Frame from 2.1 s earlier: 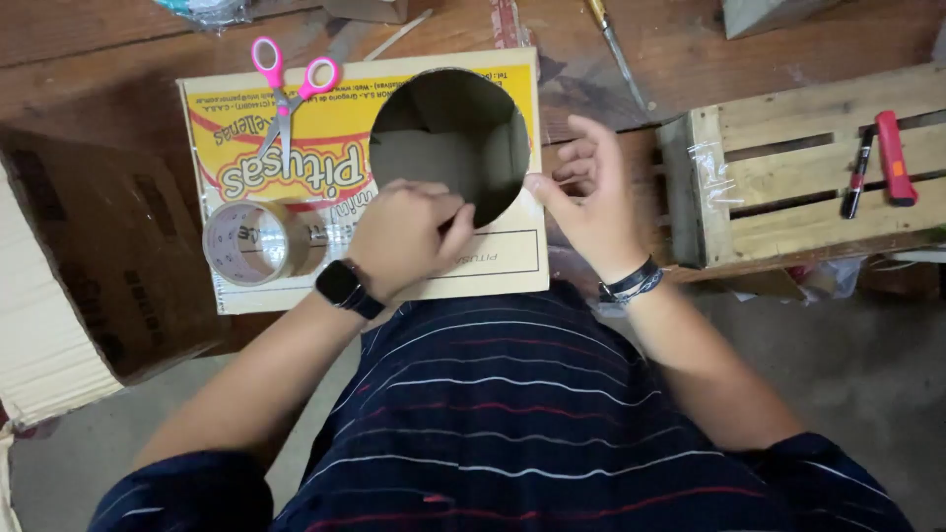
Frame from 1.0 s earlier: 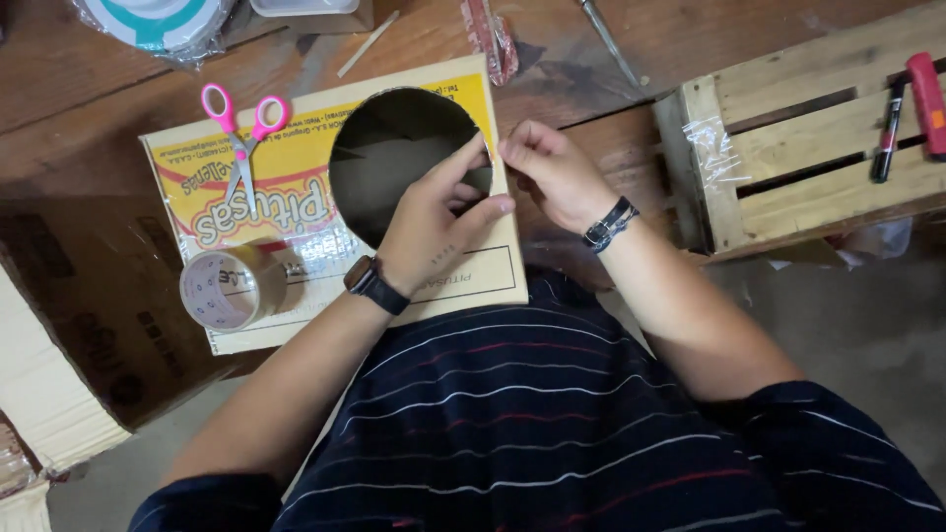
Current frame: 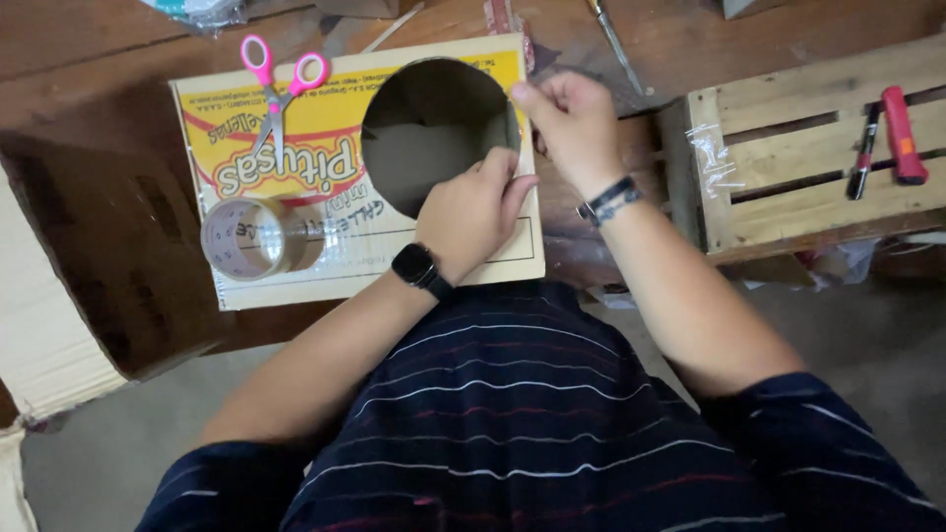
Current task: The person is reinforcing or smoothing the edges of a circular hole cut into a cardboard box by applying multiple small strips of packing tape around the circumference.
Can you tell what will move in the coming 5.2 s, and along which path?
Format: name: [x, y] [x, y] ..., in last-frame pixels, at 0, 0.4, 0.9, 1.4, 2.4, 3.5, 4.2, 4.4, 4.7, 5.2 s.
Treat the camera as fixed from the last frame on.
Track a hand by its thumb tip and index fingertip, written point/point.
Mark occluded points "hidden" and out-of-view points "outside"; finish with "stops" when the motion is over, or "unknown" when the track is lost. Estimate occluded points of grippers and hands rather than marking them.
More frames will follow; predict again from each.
left hand: [531, 184]/[510, 174] [494, 197]/[490, 199] [438, 230]/[445, 230] [507, 205]/[509, 199] [380, 305]/[384, 278] [353, 306]/[369, 281] [376, 309]/[372, 287] [389, 296]/[380, 279] [401, 296]/[388, 278] [401, 300]/[387, 282]
right hand: [516, 91]/[535, 115] [538, 156]/[548, 167] [542, 152]/[551, 167] [534, 153]/[549, 164] [467, 225]/[476, 225] [387, 237]/[382, 200] [509, 212]/[526, 165] [507, 224]/[517, 183] [464, 293]/[454, 227] [357, 250]/[392, 218]

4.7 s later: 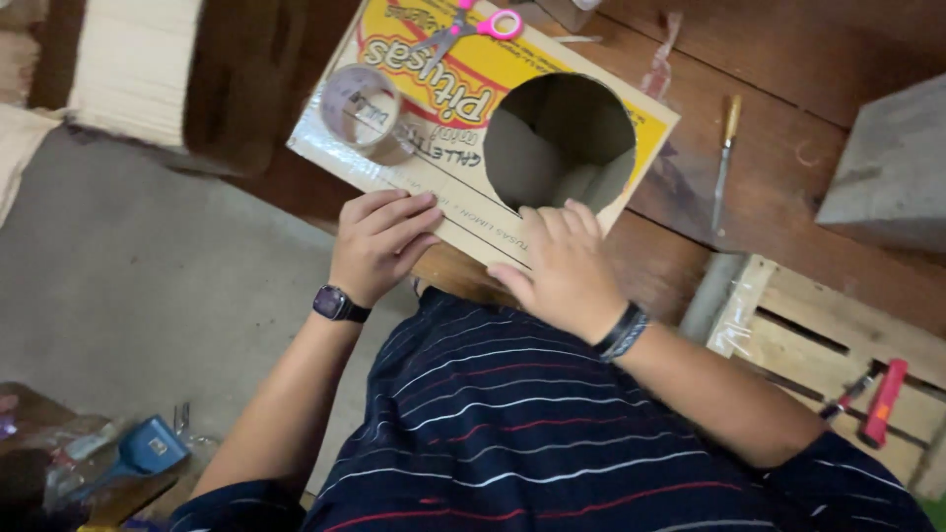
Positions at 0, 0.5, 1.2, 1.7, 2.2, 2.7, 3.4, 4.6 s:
roll of packing tape: [364, 108] [364, 108] [368, 108] [345, 112] [311, 153] [369, 181] [382, 218] [394, 177]
left hand: [444, 235]/[446, 213] [441, 238]/[444, 216] [369, 165]/[356, 144] [291, 127]/[302, 123] [231, 117]/[284, 146] [305, 159]/[359, 170] [325, 180]/[359, 202] [333, 201]/[339, 189]
right hand: [490, 270]/[520, 214] [436, 176]/[473, 173] [404, 150]/[402, 100] [382, 138]/[388, 75] [323, 153]/[351, 113] [369, 166]/[393, 149] [420, 219]/[429, 207] [595, 213]/[591, 213]

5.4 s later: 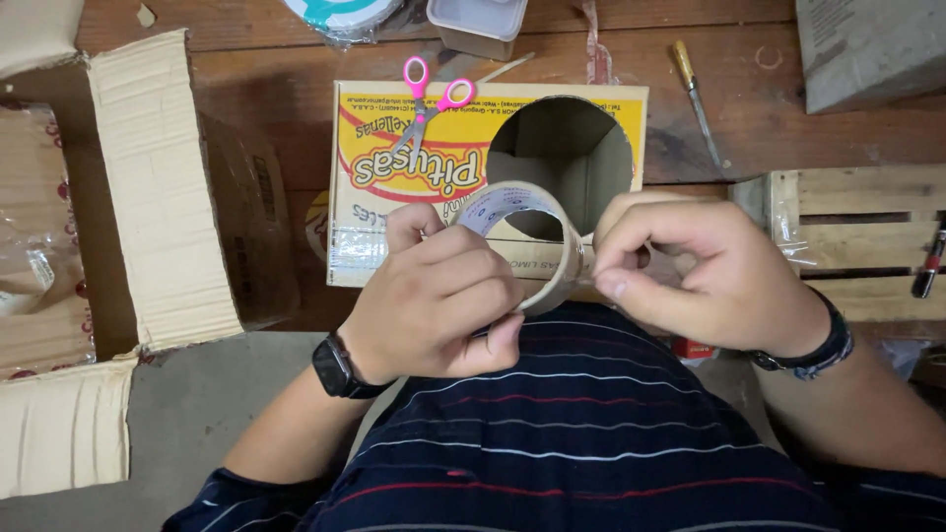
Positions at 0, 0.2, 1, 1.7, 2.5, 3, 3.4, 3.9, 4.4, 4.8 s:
roll of packing tape: [517, 248] [528, 244] [529, 250] [522, 241] [443, 269] [389, 276] [376, 281] [340, 273] [332, 257] [355, 257]
pink-handled scissors: [421, 117] [421, 117] [421, 117] [421, 117] [421, 117] [421, 117] [421, 117] [421, 119] [452, 99] [495, 107]
left hand: [523, 307]/[501, 307] [530, 303]/[511, 296] [529, 311]/[515, 298] [522, 299]/[506, 295] [451, 267]/[429, 298] [389, 277]/[354, 247] [346, 241]/[344, 246] [350, 249]/[342, 252] [356, 234]/[339, 246] [370, 242]/[318, 207]
right hand: [600, 276]/[605, 287] [609, 258]/[611, 266] [645, 269]/[612, 267] [580, 246]/[580, 247] [483, 176]/[482, 185] [381, 232]/[371, 224] [378, 238]/[367, 201] [445, 102]/[404, 93] [473, 115]/[457, 84] [526, 111]/[492, 88]

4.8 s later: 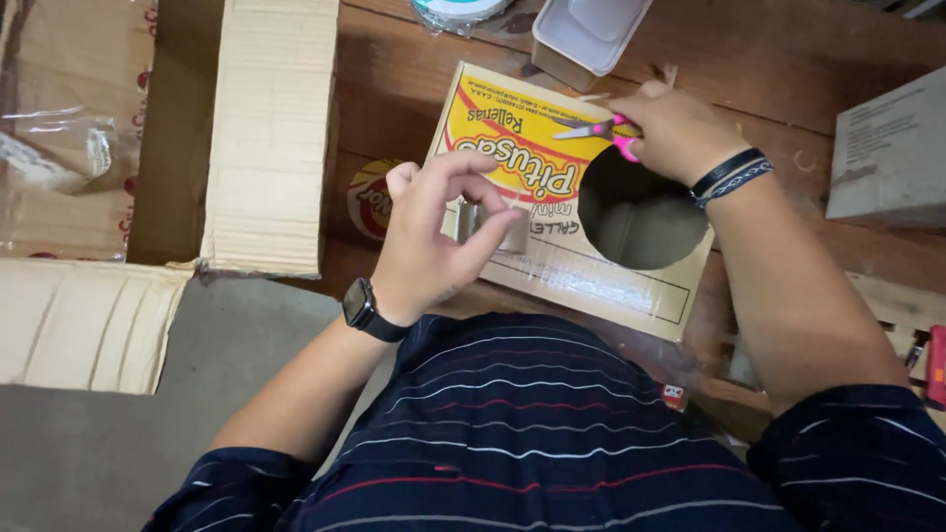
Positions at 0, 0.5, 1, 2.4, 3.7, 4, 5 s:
roll of packing tape: [492, 228] [489, 219] [492, 229] [492, 231] [518, 129] stops
pink-handled scissors: [602, 130] [607, 166] [568, 200] [545, 195] [567, 118] [566, 107] [566, 105]
small strip of clear tape: hidden hidden hidden hidden [427, 175] [437, 173] [548, 197]
left hand: [518, 217]/[489, 170] [503, 207]/[505, 207] [511, 205]/[506, 202] [503, 202]/[496, 200] [418, 189]/[413, 172] [425, 188]/[421, 174] [517, 204]/[537, 171]
right hand: [632, 141]/[603, 112] [635, 207]/[605, 145] [600, 240]/[557, 175] [590, 216]/[542, 177] [605, 153]/[604, 114] [601, 123]/[605, 134] [609, 167]/[586, 128]

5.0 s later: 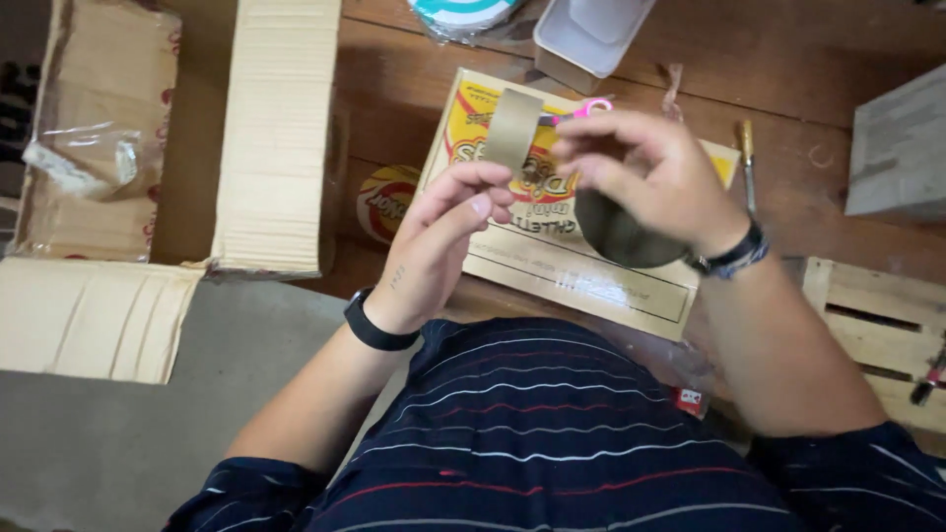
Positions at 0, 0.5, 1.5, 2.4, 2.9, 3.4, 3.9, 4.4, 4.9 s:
small strip of clear tape: [517, 192] [683, 164] [682, 250] [654, 232] [625, 184] [579, 169] [579, 174] [575, 171] [569, 171]
left hand: [485, 199]/[509, 168] [577, 206]/[600, 178] [582, 180]/[576, 168] [560, 214]/[580, 189] [559, 213]/[572, 193] [564, 204]/[552, 202] [565, 205]/[550, 201] [565, 204]/[562, 182] [565, 207]/[567, 165]
right hand: [582, 163]/[560, 126] [715, 150]/[725, 134] [694, 248]/[690, 238] [672, 219]/[669, 206] [626, 165]/[629, 149] [584, 152]/[589, 150] [574, 151]/[581, 153] stops

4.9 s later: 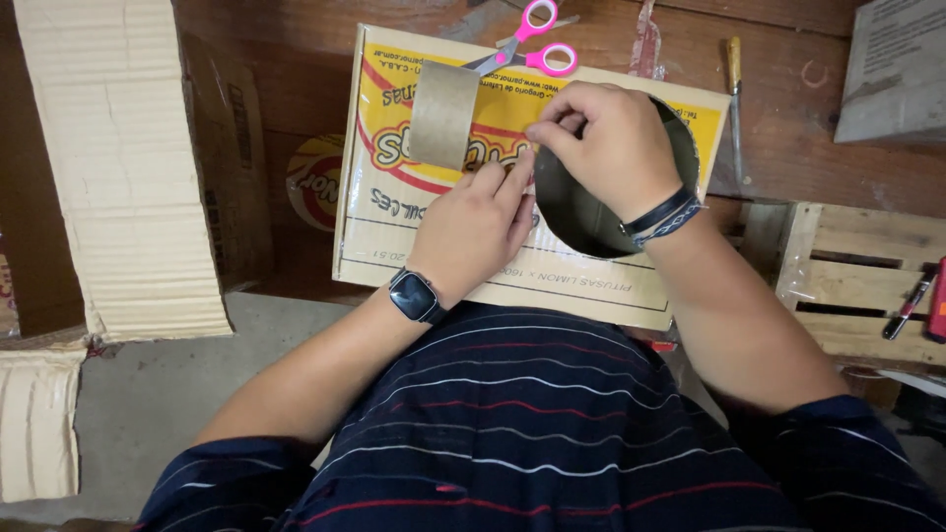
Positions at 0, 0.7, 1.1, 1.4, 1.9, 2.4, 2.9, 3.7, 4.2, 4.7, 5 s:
left hand: [533, 201]/[531, 149] [532, 199]/[526, 163] [532, 168]/[516, 175] [536, 165]/[519, 173] [526, 146]/[523, 156] [501, 138]/[511, 146] [511, 139]/[521, 146] [511, 318]/[511, 268] [502, 314]/[508, 260] stops
right hand: [530, 129]/[540, 134] [529, 136]/[540, 133] [540, 135]/[540, 129] [539, 141]/[537, 133] [537, 127]/[543, 127] [537, 126]/[567, 124] [549, 112]/[552, 110] [546, 119]/[535, 137] [533, 195]/[547, 214] [552, 186]/[546, 182] [562, 228]/[564, 223]

